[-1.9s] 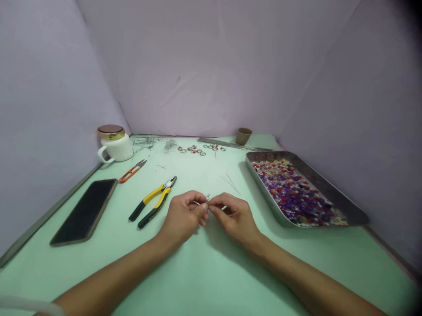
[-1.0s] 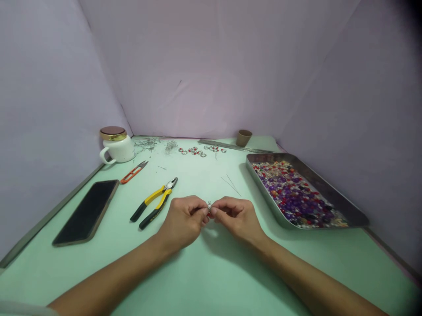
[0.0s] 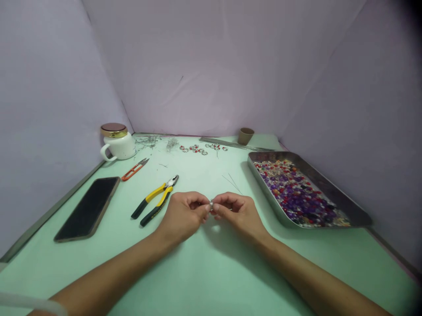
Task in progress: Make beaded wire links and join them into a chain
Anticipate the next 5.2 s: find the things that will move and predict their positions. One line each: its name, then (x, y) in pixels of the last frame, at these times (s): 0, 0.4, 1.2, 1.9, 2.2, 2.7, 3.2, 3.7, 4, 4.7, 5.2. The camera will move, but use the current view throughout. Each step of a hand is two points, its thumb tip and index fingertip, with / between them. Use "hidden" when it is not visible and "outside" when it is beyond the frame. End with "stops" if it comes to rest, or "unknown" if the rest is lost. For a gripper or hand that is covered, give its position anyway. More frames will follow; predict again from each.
short wire link chain with red and white beads: (212, 205) (211, 207) (210, 209) (210, 208) (211, 209) (213, 213) (189, 271) (187, 263) (213, 195) (217, 203) (217, 208)
left hand: (211, 208)/(213, 212) (210, 209)/(212, 212) (208, 211)/(211, 215) (209, 208)/(210, 211) (210, 208)/(210, 212) (213, 211)/(212, 215) (201, 194)/(200, 197) (202, 194)/(201, 198) (200, 190)/(204, 192) (216, 212)/(212, 219) (218, 216)/(217, 218)
right hand: (213, 206)/(212, 206) (212, 208)/(212, 208) (212, 209)/(211, 212) (212, 208)/(213, 204) (214, 210)/(218, 195) (214, 209)/(226, 203) (216, 208)/(217, 207) (199, 254)/(196, 257) (211, 205)/(210, 213) (222, 194)/(218, 198) (222, 193)/(221, 204)

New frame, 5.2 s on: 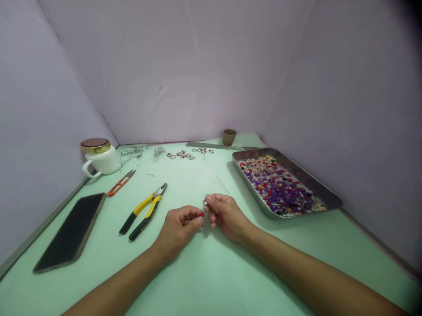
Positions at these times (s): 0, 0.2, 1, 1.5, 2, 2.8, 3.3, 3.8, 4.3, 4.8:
short wire link chain with red and white beads: (203, 212) (202, 211) (199, 224) (200, 220) (198, 218) (200, 218) (202, 212) (203, 209) (199, 207) (201, 204)
left hand: (205, 219)/(205, 222) (202, 215)/(201, 218) (199, 215)/(198, 221) (203, 212)/(201, 213) (202, 214)/(200, 218) (201, 213)/(203, 218) (205, 215)/(205, 214) (203, 214)/(203, 211) stops
right hand: (207, 196)/(207, 207) (204, 199)/(205, 210) (199, 204)/(203, 214) (201, 201)/(203, 210) (199, 206)/(201, 213) (202, 203)/(204, 212) (204, 201)/(203, 207) (208, 195)/(208, 199) (203, 199)/(203, 202) (202, 197)/(204, 204)

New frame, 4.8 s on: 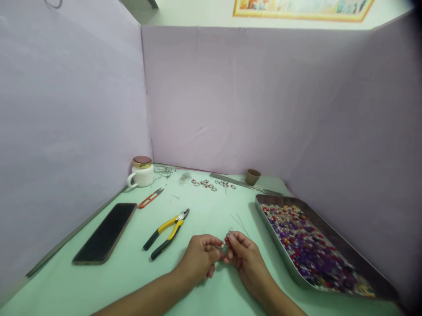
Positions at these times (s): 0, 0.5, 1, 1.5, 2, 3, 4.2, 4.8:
left hand: (224, 250)/(224, 247) (222, 249)/(221, 251) (224, 252)/(223, 254) (224, 253)/(224, 254) (228, 256)/(225, 254) (226, 252)/(225, 261) (225, 253)/(223, 260) (225, 253)/(221, 257)
right hand: (229, 233)/(228, 241) (229, 235)/(227, 236) (227, 244)/(226, 247) (230, 245)/(228, 244) (235, 240)/(230, 240) (226, 251)/(227, 254) (225, 247)/(225, 247) (226, 251)/(224, 247)

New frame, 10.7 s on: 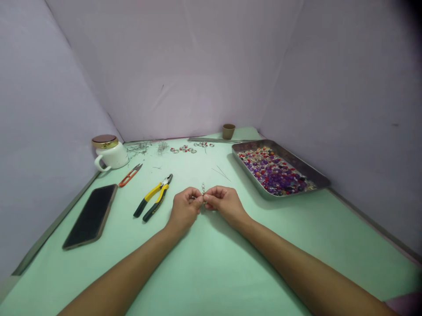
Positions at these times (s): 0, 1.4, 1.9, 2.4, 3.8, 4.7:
left hand: (205, 198)/(201, 201) (204, 196)/(203, 201) (203, 193)/(202, 200) (194, 186)/(194, 189) (209, 200)/(206, 200) (206, 199)/(205, 200)
right hand: (203, 196)/(206, 198) (204, 193)/(205, 195) (204, 195)/(204, 195) (211, 188)/(211, 186) (211, 187)/(212, 190) (211, 188)/(212, 190)

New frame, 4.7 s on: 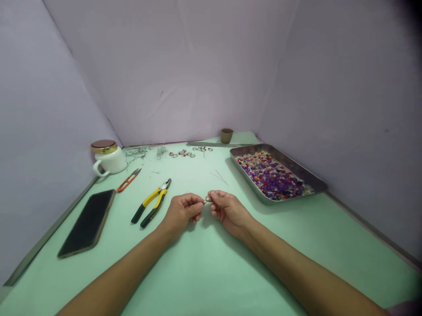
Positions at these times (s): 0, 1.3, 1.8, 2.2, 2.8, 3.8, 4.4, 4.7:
short wire link chain with red and white beads: (206, 200) (198, 197) (197, 198) (201, 201) (205, 204) (203, 206) (204, 211) (203, 197)
left hand: (204, 204)/(204, 205) (201, 203)/(199, 206) (194, 197)/(194, 186) (200, 201)/(200, 203) (204, 204)/(205, 210) (204, 206)/(202, 213) (205, 212)/(203, 218) (199, 196)/(199, 190)
right hand: (209, 194)/(210, 196) (200, 205)/(200, 210) (205, 203)/(205, 208) (207, 201)/(205, 197) (208, 200)/(207, 194) (210, 207)/(203, 207) (211, 214)/(204, 216) (210, 200)/(206, 201)

